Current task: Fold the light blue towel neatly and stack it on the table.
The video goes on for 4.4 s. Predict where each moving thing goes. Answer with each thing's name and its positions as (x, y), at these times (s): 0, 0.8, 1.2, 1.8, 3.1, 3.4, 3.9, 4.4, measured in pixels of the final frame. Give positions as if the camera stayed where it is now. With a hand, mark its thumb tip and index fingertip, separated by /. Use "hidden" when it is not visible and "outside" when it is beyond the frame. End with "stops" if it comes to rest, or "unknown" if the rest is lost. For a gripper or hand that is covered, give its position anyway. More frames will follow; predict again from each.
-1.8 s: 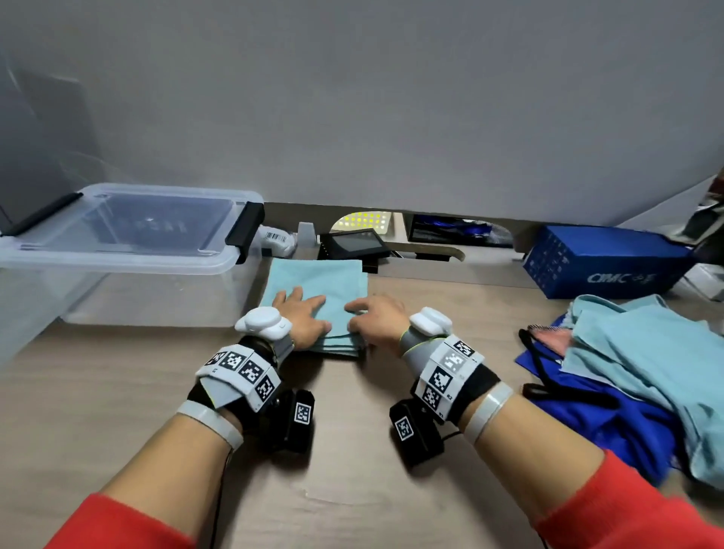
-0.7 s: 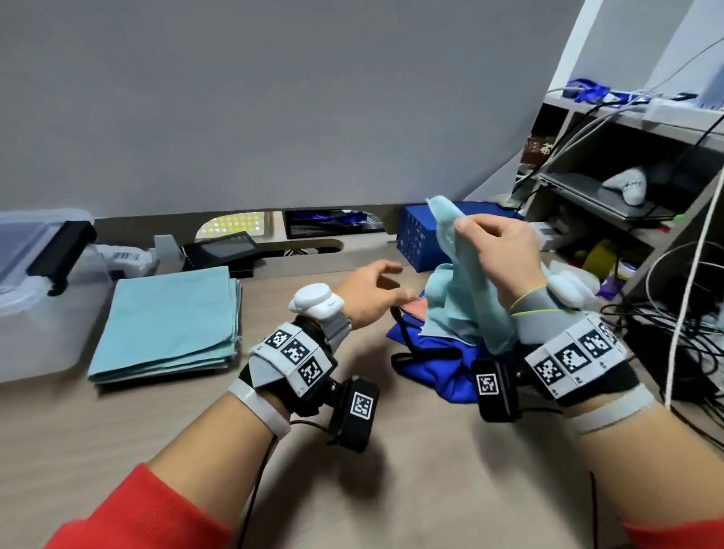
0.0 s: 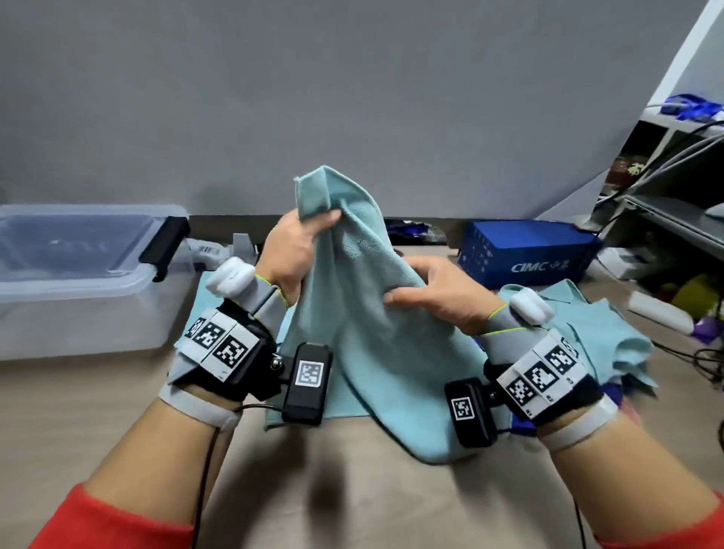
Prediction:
light blue towel: (368, 323) (324, 335) (342, 324) (334, 325) (348, 288) (349, 282) (361, 305) (353, 303)
left hand: (343, 211)/(347, 215) (265, 238)/(277, 235) (344, 294)/(334, 263) (325, 270)/(316, 261) (269, 269)/(271, 257) (245, 241)/(216, 219) (275, 275)/(271, 253) (259, 269)/(252, 243)
right hand: (385, 299)/(377, 279) (381, 302)/(375, 291) (386, 263)/(376, 261) (340, 304)/(344, 285) (456, 241)/(443, 235) (463, 236)/(459, 231) (454, 247)/(455, 241) (444, 253)/(448, 247)

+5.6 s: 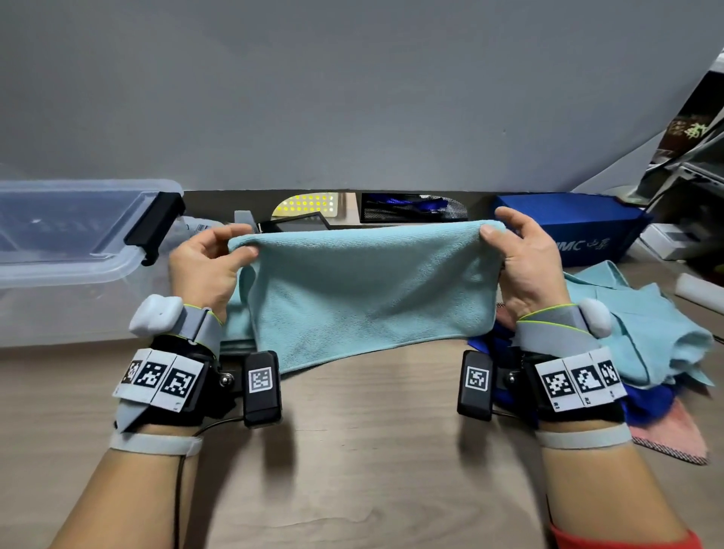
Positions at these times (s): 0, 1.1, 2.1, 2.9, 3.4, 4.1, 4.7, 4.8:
light blue towel: (373, 292) (387, 270) (384, 293) (367, 327) (366, 321) (361, 268) (370, 266) (359, 271)
left hand: (255, 250)/(250, 229) (266, 241)/(248, 204) (253, 217)/(261, 235) (355, 253)/(349, 264) (346, 229)/(371, 249) (322, 226)/(326, 218) (332, 272)/(336, 256) (322, 272)/(326, 251)
right hand: (480, 229)/(490, 210) (525, 206)/(537, 195) (511, 212)/(507, 225) (365, 261)/(364, 266) (366, 266)/(378, 260) (406, 231)/(401, 226) (409, 253)/(400, 244) (399, 264)/(388, 250)

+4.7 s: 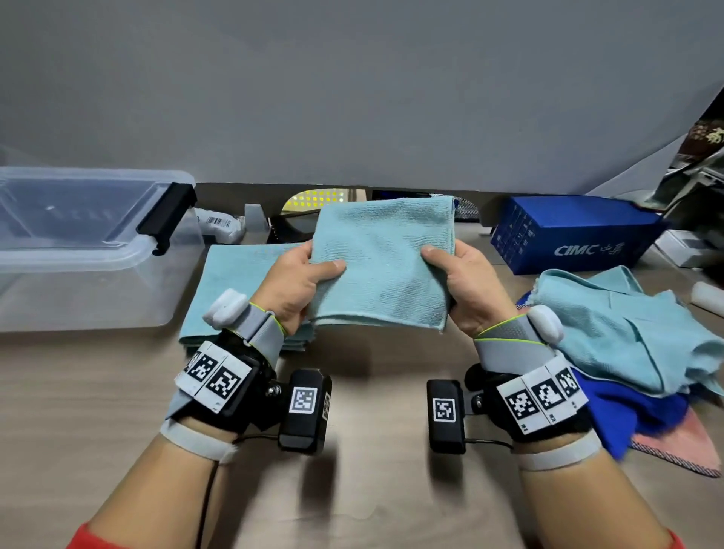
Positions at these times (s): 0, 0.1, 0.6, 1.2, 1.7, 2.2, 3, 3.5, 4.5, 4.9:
light blue towel: (382, 263) (370, 267) (240, 257) (237, 280) stops
light blue towel with pink stain: (622, 331) (622, 331) (622, 331) (622, 331) (622, 331) (610, 343) (455, 275) (363, 280) (402, 308) (400, 295)
left hand: (342, 268)/(346, 252) (332, 268)/(336, 246) (228, 258)/(219, 233) (242, 287)/(236, 247) (268, 288)/(261, 277) (461, 319)/(460, 313) (446, 246)/(447, 229) (339, 227)/(354, 248) (329, 275)/(352, 245) (371, 279)/(378, 274)
right hand: (421, 251)/(412, 242) (410, 262)/(399, 248) (307, 260)/(298, 245) (284, 285)/(299, 241) (294, 286)/(291, 280) (559, 323)/(565, 322) (487, 202)/(488, 187) (393, 239)/(392, 246) (451, 220)/(438, 210) (436, 221)/(428, 215)

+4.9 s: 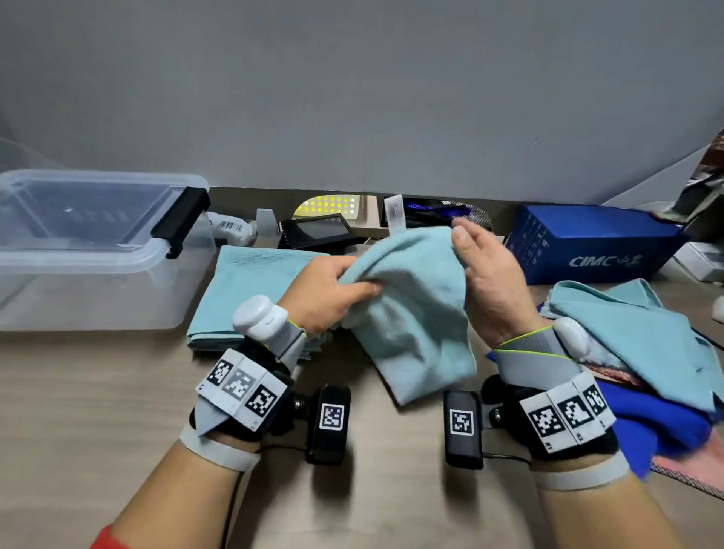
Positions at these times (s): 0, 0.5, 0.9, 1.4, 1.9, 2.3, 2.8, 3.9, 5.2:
light blue towel with pink stain: (413, 306) (400, 288) (423, 269) (392, 319) (410, 297) (407, 309) (394, 284) (401, 269) (399, 263)
left hand: (383, 288)/(390, 283) (374, 297)/(375, 267) (334, 249)/(343, 257) (364, 231)/(404, 266) (372, 273)/(376, 269) (294, 213)/(311, 230) (261, 202)/(260, 191) (277, 213)/(274, 203) (271, 203)/(267, 199)
right hand: (450, 230)/(441, 224) (420, 255)/(404, 252) (502, 215)/(477, 216) (373, 301)/(375, 269) (442, 244)/(422, 249) (517, 235)/(497, 240) (529, 243)/(516, 235) (540, 229)/(541, 220) (538, 225)/(547, 220)

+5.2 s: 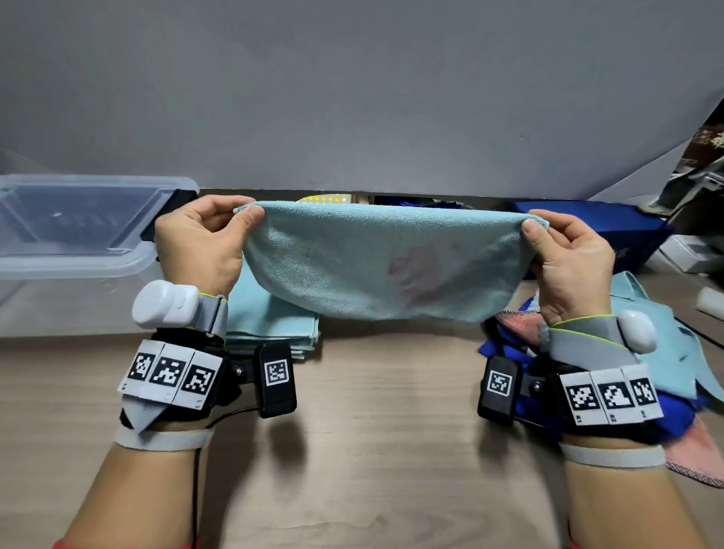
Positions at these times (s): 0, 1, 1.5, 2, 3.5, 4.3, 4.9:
light blue towel with pink stain: (387, 260) (401, 273) (377, 312) (397, 283) (344, 258) (223, 286) (223, 286)
left hand: (260, 204)/(255, 200) (282, 206)/(279, 223) (365, 227)/(381, 246) (373, 279)/(369, 240) (318, 263)/(314, 242) (253, 287)/(234, 238) (340, 274)/(333, 281)
right hand: (523, 221)/(532, 215) (513, 220)/(496, 233) (377, 254)/(366, 251) (434, 236)/(423, 228) (394, 262)/(383, 248) (288, 299)/(301, 246) (441, 259)/(434, 285)

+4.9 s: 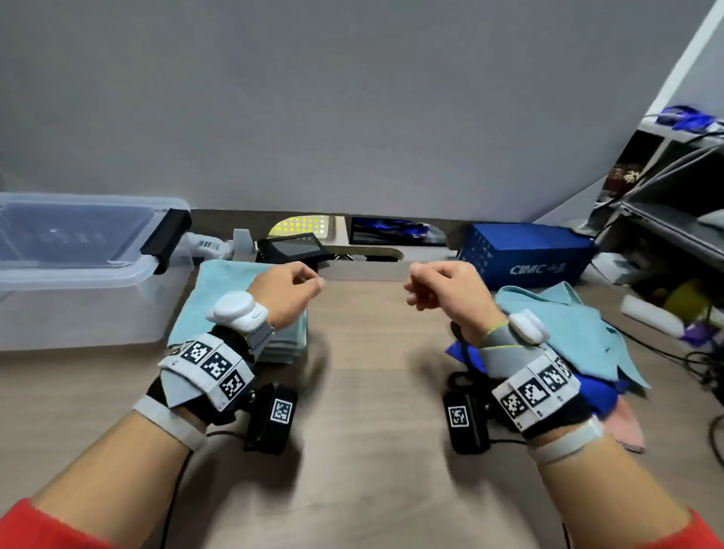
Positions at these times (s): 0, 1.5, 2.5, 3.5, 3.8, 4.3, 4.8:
light blue towel: (577, 328) (364, 322) (363, 301) (349, 303) (372, 289) (401, 289) (362, 277)
left hand: (327, 283)/(320, 290) (334, 240)/(338, 246) (329, 258)/(325, 257) (335, 249)/(339, 251) (335, 270)/(316, 236) (339, 284)/(332, 267) (254, 227)/(240, 211)
right hand: (413, 270)/(408, 291) (371, 282)/(379, 289) (434, 256)/(444, 232) (360, 294)/(358, 292) (417, 247)/(404, 251) (440, 235)/(426, 242) (467, 246)/(459, 249)

